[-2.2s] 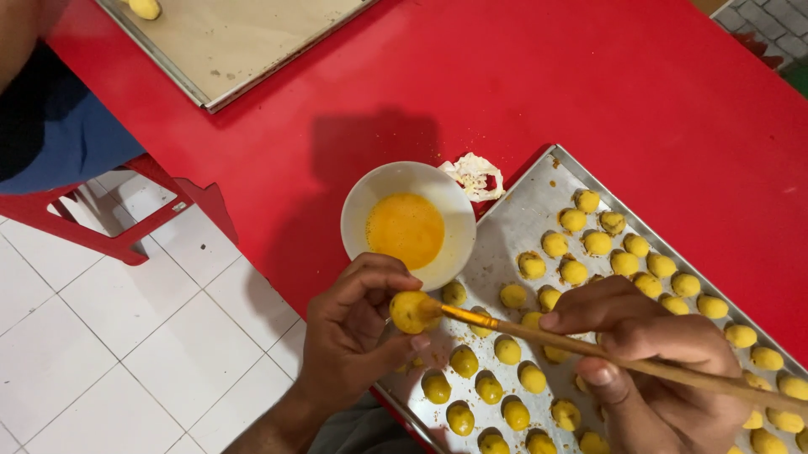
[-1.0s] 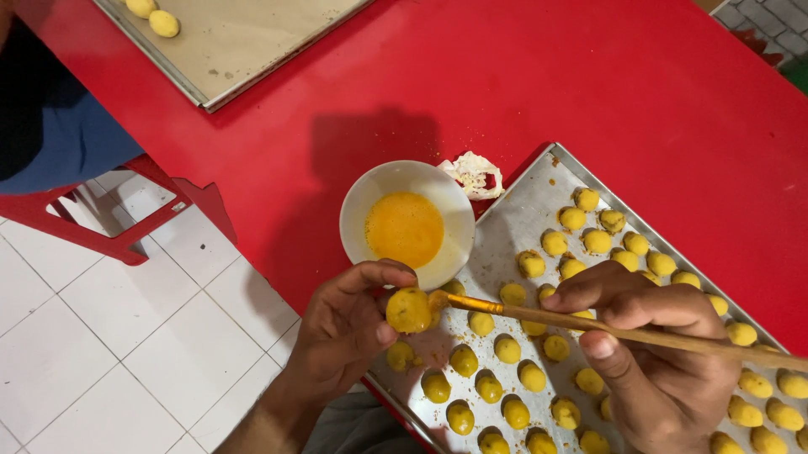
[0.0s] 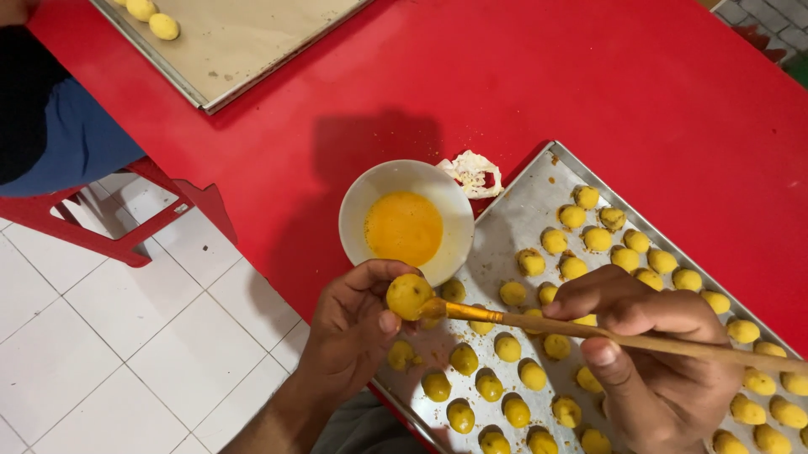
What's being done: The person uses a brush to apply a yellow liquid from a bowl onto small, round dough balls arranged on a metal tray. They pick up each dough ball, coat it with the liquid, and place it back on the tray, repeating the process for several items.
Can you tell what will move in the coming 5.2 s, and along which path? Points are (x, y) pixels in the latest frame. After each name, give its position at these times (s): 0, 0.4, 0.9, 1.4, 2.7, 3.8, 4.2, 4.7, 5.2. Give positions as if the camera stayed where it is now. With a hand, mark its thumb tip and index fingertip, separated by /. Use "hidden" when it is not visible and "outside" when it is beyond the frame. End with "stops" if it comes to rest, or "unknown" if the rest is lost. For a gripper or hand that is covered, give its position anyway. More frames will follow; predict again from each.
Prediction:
wooden-handled brush: (625, 339) (637, 319) (641, 309) (639, 297) (638, 311) (574, 386) (599, 364) (672, 360) outside
yellow dough ball: (409, 296) (420, 313) (419, 315) (427, 327) (429, 327) (390, 291) (392, 306) (426, 319) (651, 417)
left hand: (395, 318)/(410, 273) (403, 329)/(426, 291) (401, 332)/(425, 290) (413, 350)/(431, 299) (419, 348)/(421, 302) (368, 306)/(395, 266) (368, 312)/(414, 287) (406, 334)/(429, 292) (653, 440)/(655, 387)
right hand: (596, 343)/(616, 325) (619, 319)/(630, 307) (635, 304)/(642, 308) (614, 289)/(632, 290) (603, 302)/(624, 303) (549, 389)/(570, 382) (582, 370)/(601, 361) (676, 374)/(720, 367) outside

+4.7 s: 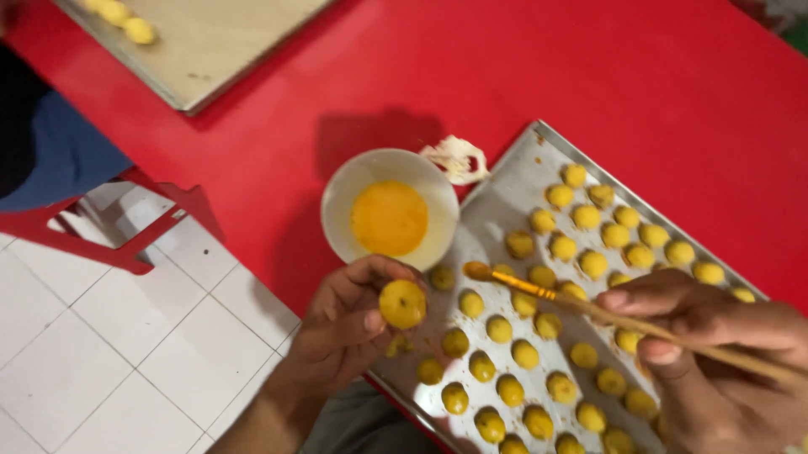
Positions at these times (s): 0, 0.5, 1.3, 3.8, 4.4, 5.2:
wooden-handled brush: (644, 328) outside outside (723, 162) (559, 95) (552, 96)
yellow dough ball: (403, 304) (632, 386) outside hidden hidden hidden
crumpled white tissue: (457, 159) (457, 159) hidden (478, 116) (491, 91) (497, 89)
left hand: (382, 319)/(406, 277) (631, 409)/(637, 358) outside (475, 120)/(472, 123) (496, 92)/(494, 97) (494, 106)/(507, 110)
right hand: (649, 342)/(690, 331) outside outside (721, 210)/(698, 235) (511, 114)/(538, 107) (498, 122)/(530, 102)

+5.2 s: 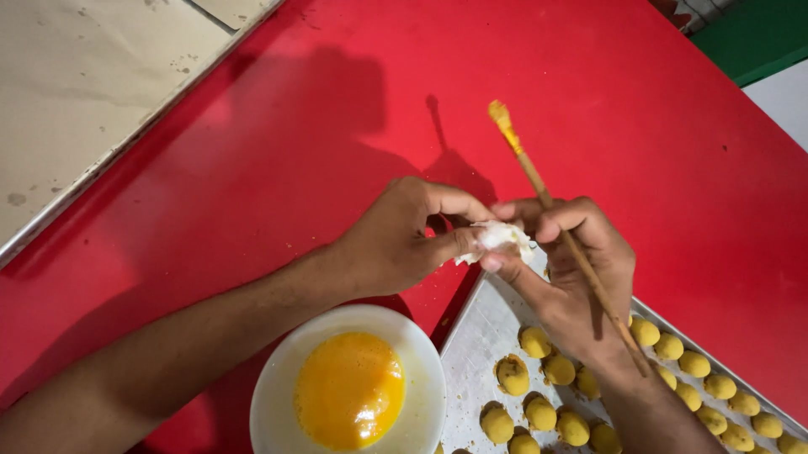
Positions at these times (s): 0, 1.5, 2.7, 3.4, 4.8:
wooden-handled brush: (568, 237) (580, 227) (596, 226) (561, 222) hidden
crumpled white tissue: (497, 241) (498, 246) (496, 249) (491, 244) (429, 252)
left hand: (485, 239)/(499, 237) (501, 228)/(514, 237) (499, 220)/(493, 235) (494, 228)/(506, 222) (442, 258)/(459, 221)
right hand: (492, 261)/(537, 240) (497, 237)/(549, 260) (513, 223)/(569, 239) (502, 240)/(531, 257) unknown

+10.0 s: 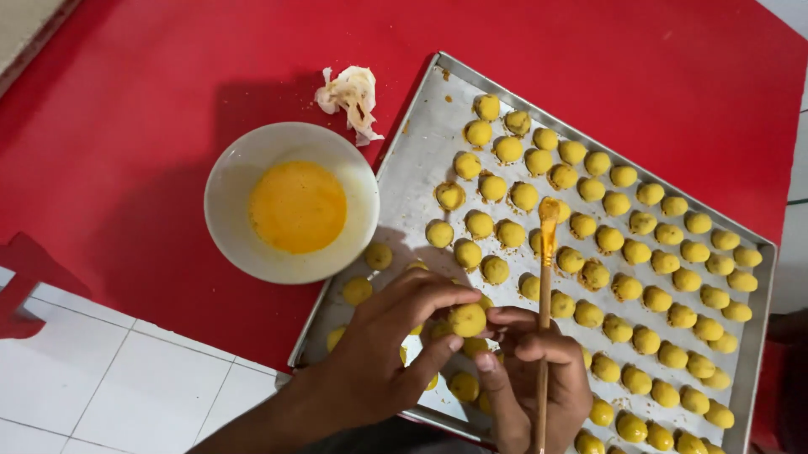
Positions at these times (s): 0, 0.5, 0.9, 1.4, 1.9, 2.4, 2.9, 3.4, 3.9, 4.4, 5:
wooden-handled brush: (544, 334) (545, 325) (546, 326) (557, 319) (551, 320) (564, 324) (618, 297) (457, 209) (434, 201) (458, 163) (449, 158)
yellow dough ball: (467, 319) (479, 331) (483, 334) (481, 341) (490, 346) (474, 336) (405, 308) (367, 311) (264, 259) (259, 235) (270, 237)
left hand: (458, 333)/(476, 293) (456, 329)/(480, 324) (471, 342)/(480, 309) (473, 364)/(470, 325) (464, 337)/(477, 320) (458, 339)/(481, 317) (400, 323)/(407, 284) (363, 332)/(364, 297) (255, 282)/(261, 243) (252, 256)/(255, 211) (271, 255)/(263, 220)
right hand: (485, 355)/(516, 351) (483, 355)/(524, 355) (486, 361)/(525, 353) (487, 375)/(532, 363) (493, 374)/(532, 362) (519, 373)/(540, 365) (649, 315)/(632, 302) (414, 219)/(414, 206) (394, 218)/(389, 208) (436, 168)/(440, 168) (458, 151)/(450, 156)

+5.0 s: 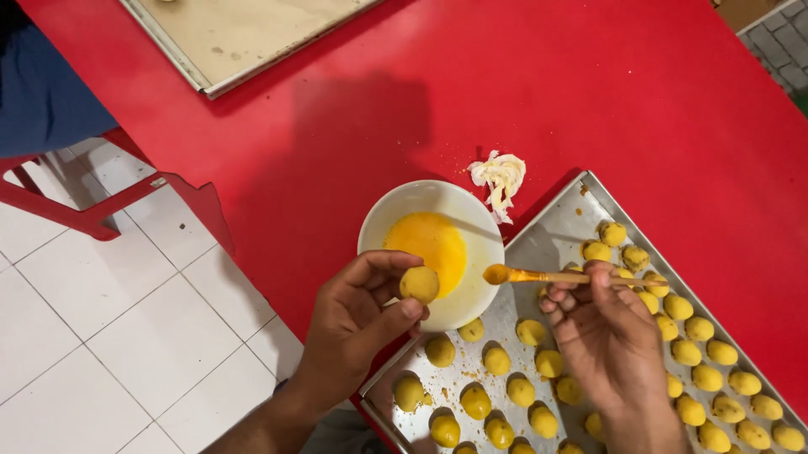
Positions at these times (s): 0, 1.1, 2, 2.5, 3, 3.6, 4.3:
wooden-handled brush: (587, 279) (649, 350) (666, 373) (663, 404) (680, 407) (686, 403) (682, 426)
yellow dough ball: (419, 285) (437, 307) (444, 323) (450, 322) (461, 327) (463, 338) (464, 331)
left hand: (419, 303)/(418, 268) (438, 329)/(431, 289) (443, 343)/(439, 305) (455, 351)/(437, 303) (461, 356)/(460, 302) (450, 358)/(459, 313) (446, 344)/(460, 304)
right hand: (598, 276)/(590, 278) (639, 358)/(673, 349) (656, 383)/(694, 374) (658, 410)/(701, 408) (672, 415)/(716, 412) (678, 412)/(729, 410) (680, 431)/(727, 429)

